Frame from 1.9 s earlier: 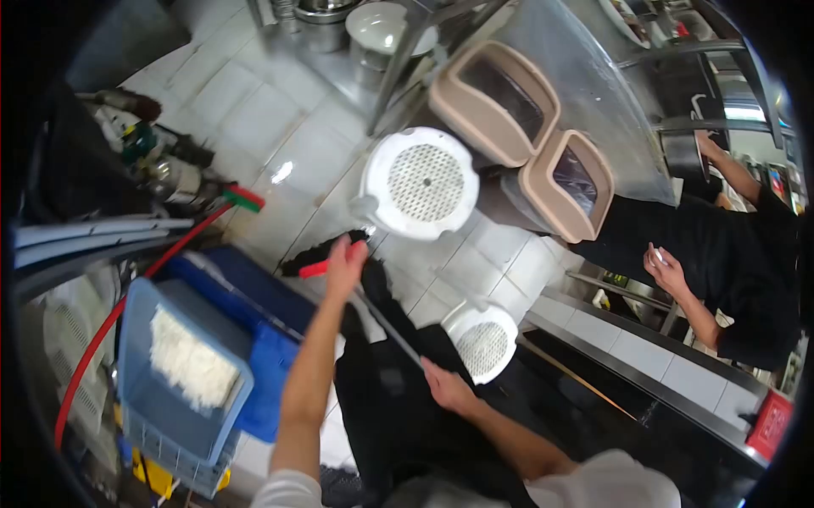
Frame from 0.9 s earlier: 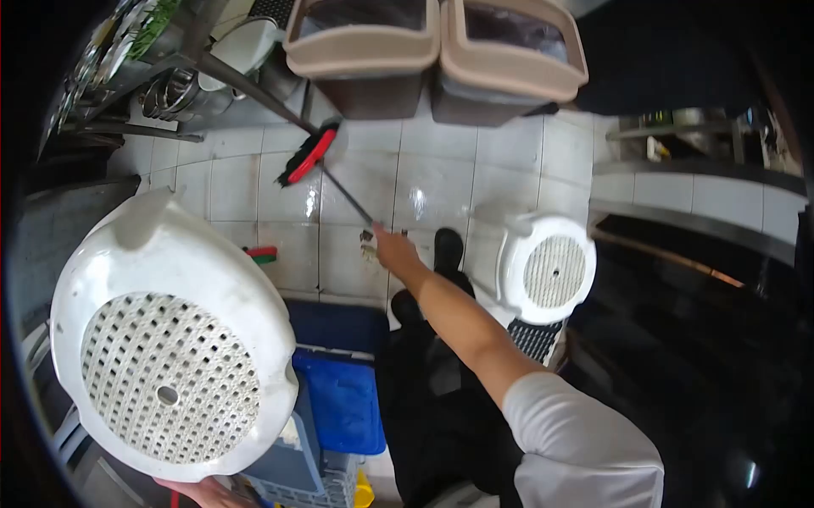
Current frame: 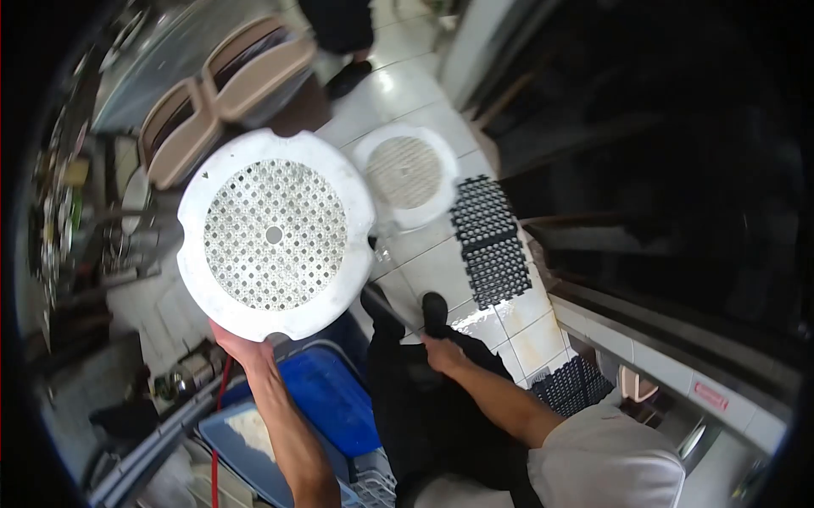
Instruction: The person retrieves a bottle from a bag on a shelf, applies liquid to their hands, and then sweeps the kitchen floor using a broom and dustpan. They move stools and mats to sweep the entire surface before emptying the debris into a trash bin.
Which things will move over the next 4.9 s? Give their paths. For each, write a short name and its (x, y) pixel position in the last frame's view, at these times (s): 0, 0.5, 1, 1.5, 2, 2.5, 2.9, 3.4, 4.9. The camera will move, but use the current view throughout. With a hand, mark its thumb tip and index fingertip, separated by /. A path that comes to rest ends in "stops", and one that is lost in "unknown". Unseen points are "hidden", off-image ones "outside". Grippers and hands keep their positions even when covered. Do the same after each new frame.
red broom with black bristles: (397, 315) (371, 299) (362, 294) (389, 321) (380, 252) (369, 216) (373, 250) (358, 332) (432, 400)
white plastic stool: (275, 235) (246, 198) (359, 151) (374, 177) (316, 162) (242, 176) (251, 167) stops
white plastic stool: (406, 175) (406, 175) (394, 175) (382, 176) (372, 176) (293, 182) (262, 199) (262, 199) hidden
left hand: (216, 305)/(220, 283) (184, 335)/(187, 299) (282, 208)/(294, 186) (405, 224)/(403, 181) (351, 202)/(339, 163) (265, 209)/(250, 179) (293, 320)/(272, 295) (436, 494)/(428, 488) (401, 500)/(389, 494)
right hand: (425, 340)/(419, 328) (426, 387)/(418, 370) (432, 378)/(424, 363) (429, 380)/(427, 366) (434, 370)/(434, 355) (428, 344)/(428, 331) (437, 348)/(437, 334) (456, 361)/(445, 351) (480, 437)/(479, 428)

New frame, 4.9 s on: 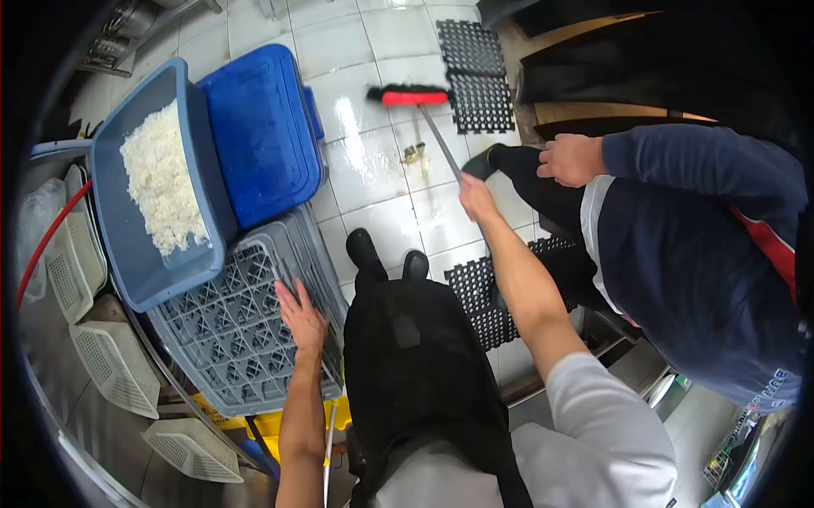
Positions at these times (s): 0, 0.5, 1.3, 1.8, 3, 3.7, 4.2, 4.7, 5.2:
red broom with black bristles: (413, 97) (383, 180) (434, 204) (479, 186) (597, 330) (619, 314) (623, 304) (627, 323) (636, 342)
white long-handled dustpan: hidden hidden hidden hidden (683, 294) (686, 267) (703, 265) (725, 291) (718, 334)
left hand: (312, 307)/(296, 276) (308, 315)/(295, 280) (310, 315)/(299, 276) (313, 311)/(303, 268) (625, 264)/(601, 265) (690, 249)/(692, 242) (683, 289)/(684, 286) (691, 326)/(692, 323) (681, 359)/(681, 356)
right hand: (464, 186)/(462, 179) (458, 265)/(455, 255) (552, 229)/(540, 220) (482, 259)/(471, 268) (574, 327)/(575, 328) (616, 338)/(612, 338) (628, 336)/(620, 337) (622, 337)/(621, 336) (634, 345)/(636, 347)

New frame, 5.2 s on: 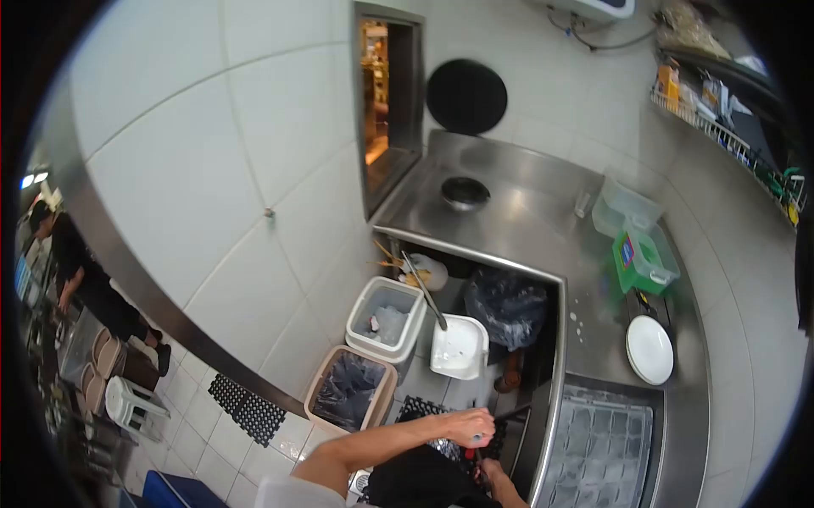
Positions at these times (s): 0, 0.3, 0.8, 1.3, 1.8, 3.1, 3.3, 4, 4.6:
red broom with black bristles: (471, 456) (459, 468) (442, 480) (385, 496) (246, 487) outside (209, 483) outside outside
white long-handled dustpan: (458, 347) (425, 366) (329, 481) outside outside outside outside outside outside
left hand: (488, 437)/(483, 434) (503, 379)/(491, 385) (406, 434)/(399, 433) outside outside outside outside outside outside
right hand: (477, 457)/(477, 460) (472, 476)/(475, 480) (461, 498)/(462, 502) (425, 503)/(428, 506) (291, 492)/(291, 485) (282, 504)/(283, 500) (248, 483)/(250, 479) outside (309, 493)/(314, 494)

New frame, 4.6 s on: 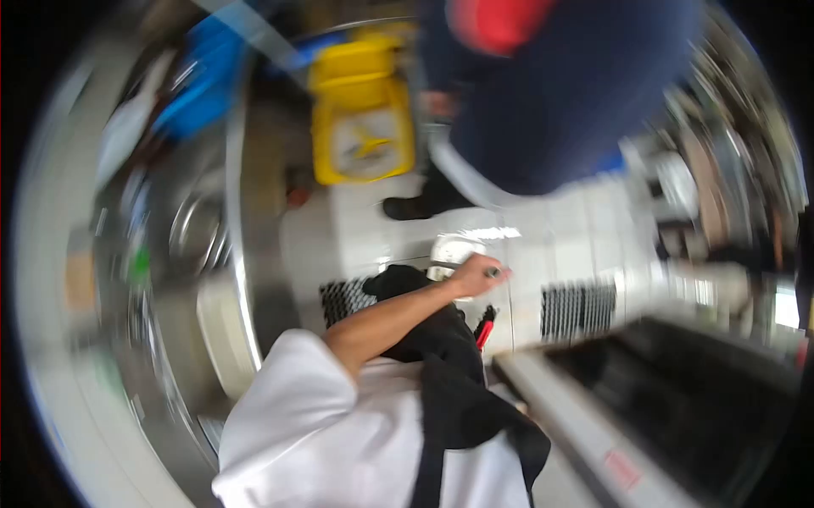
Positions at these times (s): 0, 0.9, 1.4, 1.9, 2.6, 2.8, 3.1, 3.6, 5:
red broom with black bristles: (485, 330) (388, 407) (402, 443) (416, 451) (389, 455) (388, 446) (392, 454) (384, 472) outside
white long-handled dustpan: (454, 259) outside outside outside outside outside outside outside outside
left hand: (506, 274)/(497, 276) outside (589, 424)/(579, 435) (581, 418)/(578, 427) (598, 430)/(590, 432) (585, 505)/(580, 497) outside outside outside
right hand: (494, 393)/(489, 401) (351, 404)/(346, 401) (366, 435)/(363, 428) (394, 442)/(389, 435) (380, 435)/(375, 426) (380, 427)/(374, 420) (369, 434)/(363, 427) (365, 459)/(363, 450) outside/(377, 505)

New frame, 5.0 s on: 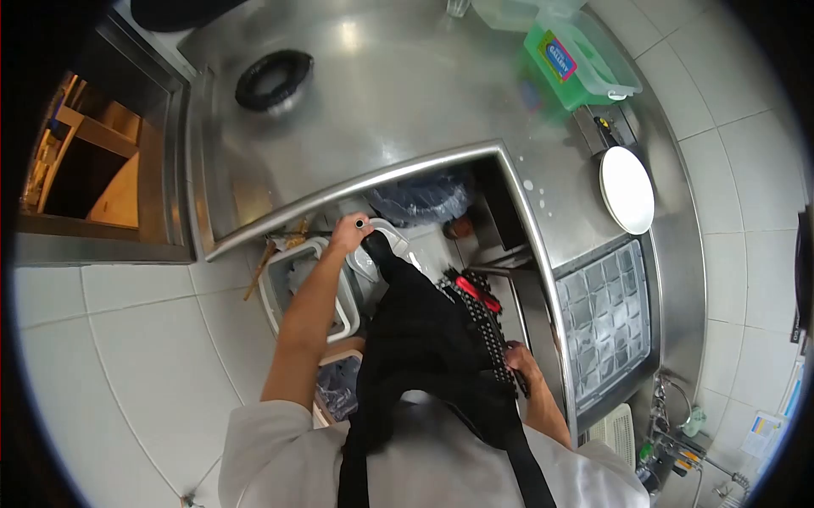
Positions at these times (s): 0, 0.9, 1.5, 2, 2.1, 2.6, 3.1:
red broom with black bristles: (476, 292) (485, 331) (400, 250) (355, 255) (355, 253) hidden hidden
white long-handled dustpan: (379, 249) (353, 231) (339, 221) hidden hidden hidden hidden
left hand: (374, 228)/(367, 223) (321, 183)/(314, 178) (373, 269)/(359, 256) (377, 416)/(367, 419) (408, 417)/(402, 421) (477, 373)/(476, 376) (454, 394)/(451, 396)
right hand: (506, 343)/(502, 343) (504, 377)/(504, 379) (458, 278)/(460, 285) (323, 221)/(325, 217) (311, 220)/(312, 217) (309, 228)/(310, 228) (312, 235)/(313, 234)

